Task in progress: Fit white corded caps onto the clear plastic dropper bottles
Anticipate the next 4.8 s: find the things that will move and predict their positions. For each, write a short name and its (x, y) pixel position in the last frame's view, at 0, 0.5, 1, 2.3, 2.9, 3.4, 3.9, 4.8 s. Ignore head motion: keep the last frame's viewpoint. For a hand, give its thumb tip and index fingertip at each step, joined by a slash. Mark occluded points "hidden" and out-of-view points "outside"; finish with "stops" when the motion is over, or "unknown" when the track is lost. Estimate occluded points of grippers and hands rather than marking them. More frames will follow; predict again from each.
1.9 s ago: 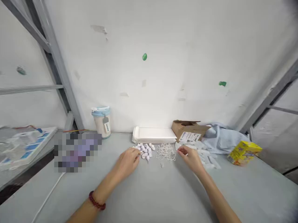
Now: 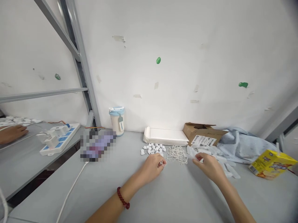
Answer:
clear plastic bottle: (193, 156) (172, 166) (172, 165) (169, 164) (171, 165) (159, 174) (152, 170) (149, 172)
white corded cap: (162, 163) (164, 156) (165, 156) (164, 159) hidden hidden hidden hidden
left hand: (162, 165)/(167, 168) (169, 159)/(168, 161) (169, 161)/(169, 160) (167, 167)/(170, 162) (171, 174)/(174, 165) (158, 182)/(161, 168) (150, 178)/(153, 167) (145, 179)/(153, 168)
right hand: (195, 159)/(196, 161) (171, 168)/(171, 168) (171, 168)/(169, 163) (170, 164)/(166, 158) (171, 162)/(168, 159) (164, 171)/(160, 169) (172, 161)/(171, 168) (184, 154)/(182, 160)

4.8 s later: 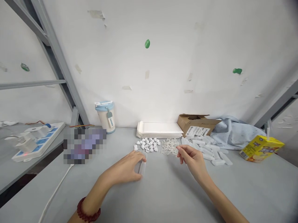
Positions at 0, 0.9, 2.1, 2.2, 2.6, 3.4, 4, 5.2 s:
clear plastic bottle: hidden hidden hidden hidden hidden (187, 142) (184, 142) (160, 151)
left hand: (138, 176)/(147, 163) (141, 176)/(149, 164) (135, 174)/(144, 164) (135, 175)/(144, 164) (148, 173)/(149, 160) (173, 157)/(174, 160) (152, 152)/(156, 145) (148, 151)/(152, 142)
right hand: (179, 146)/(177, 152) (178, 147)/(176, 152) (178, 147)/(177, 152) (178, 147)/(177, 151) (179, 146)/(177, 151) (195, 147)/(189, 144) (188, 146)/(185, 142) (163, 158)/(158, 156)

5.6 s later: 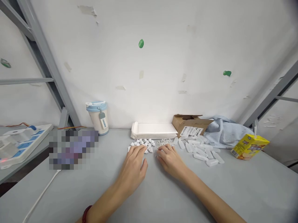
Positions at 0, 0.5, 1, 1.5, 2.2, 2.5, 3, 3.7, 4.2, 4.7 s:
clear plastic bottle: (157, 154) (163, 160) (164, 156) (176, 142) (176, 141) (177, 140) (156, 149) (153, 155) (152, 157) (152, 158)
right hand: (160, 156)/(156, 156) (163, 164)/(161, 149) (168, 156)/(167, 156) (180, 141)/(178, 142) (176, 144)/(173, 142) (176, 145)/(173, 146) (159, 161)/(154, 161) (158, 166)/(152, 168) stops

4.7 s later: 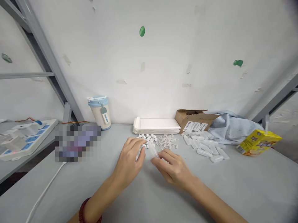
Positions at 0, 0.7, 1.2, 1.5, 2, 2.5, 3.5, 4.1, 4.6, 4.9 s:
clear plastic bottle: (154, 152) (154, 149) (153, 151) (152, 153) (151, 154) (150, 153) (150, 155) stops
white corded cap: hidden (142, 144) (139, 144) (139, 145) (139, 147) (141, 146) (142, 148) (140, 151) (141, 150) (144, 152)
left hand: (143, 148)/(149, 142) (141, 147)/(147, 144) (139, 143)/(143, 143) (139, 143)/(143, 144) (139, 144)/(142, 146) (140, 146)/(143, 148) (146, 145)/(147, 153) (145, 150)/(145, 157) (150, 148)/(150, 155) (152, 151)/(151, 158)
right hand: (160, 161)/(154, 163) (161, 160)/(154, 162) (161, 160)/(153, 162) (160, 161)/(152, 164) (159, 162)/(151, 165) (157, 164)/(150, 166) (159, 168)/(149, 171) (163, 170)/(150, 170) (156, 165)/(149, 170) (154, 166)/(148, 172)

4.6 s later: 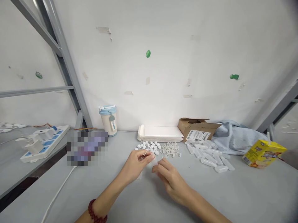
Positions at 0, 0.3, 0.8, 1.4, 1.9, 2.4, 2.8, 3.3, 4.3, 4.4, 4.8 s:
clear plastic bottle: (153, 162) (154, 162) (156, 161) (157, 160) (151, 166) (146, 169) stops
white corded cap: (146, 155) (149, 158) (152, 159) hidden hidden hidden hidden hidden hidden hidden hidden
left hand: (154, 154)/(154, 161) (156, 157)/(155, 163) (158, 159)/(155, 163) (158, 167)/(160, 156) (150, 173)/(156, 158) (145, 176)/(151, 163) (144, 178)/(149, 164) (137, 181)/(146, 162) (140, 179)/(147, 165) stops
right hand: (160, 171)/(153, 175) (158, 172)/(152, 177) (154, 167)/(156, 159) (157, 160)/(153, 160) (153, 165)/(148, 166) (151, 175)/(147, 166) (150, 175)/(147, 167) (147, 182)/(146, 163) (143, 184)/(146, 166) stops

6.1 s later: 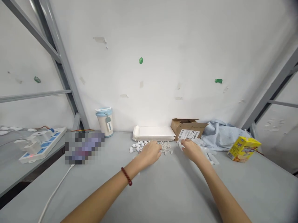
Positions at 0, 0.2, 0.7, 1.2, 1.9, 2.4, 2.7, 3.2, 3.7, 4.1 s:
clear plastic bottle: (181, 145) (180, 143) (178, 144) (158, 154) (150, 152) (150, 154) (151, 156) (151, 159) (150, 162) (145, 165)
white corded cap: hidden (165, 147) (145, 142) (140, 149) (143, 150) (142, 152) (144, 152) hidden hidden hidden
left hand: (160, 152)/(161, 153) (164, 152)/(166, 154) (146, 142)/(148, 144) (141, 149)/(143, 151) (146, 150)/(147, 152) (150, 155)/(150, 156) (149, 152)/(152, 155) (150, 159)/(152, 155) (152, 169)/(154, 158) (146, 173)/(147, 160)
right hand: (186, 147)/(181, 145) (183, 147)/(181, 145) (183, 145)/(179, 144) (157, 155)/(153, 151) (155, 158)/(150, 152) (152, 163)/(149, 152) (152, 161)/(148, 153) (151, 157)/(146, 157) (150, 158)/(144, 157) (152, 165)/(146, 159)

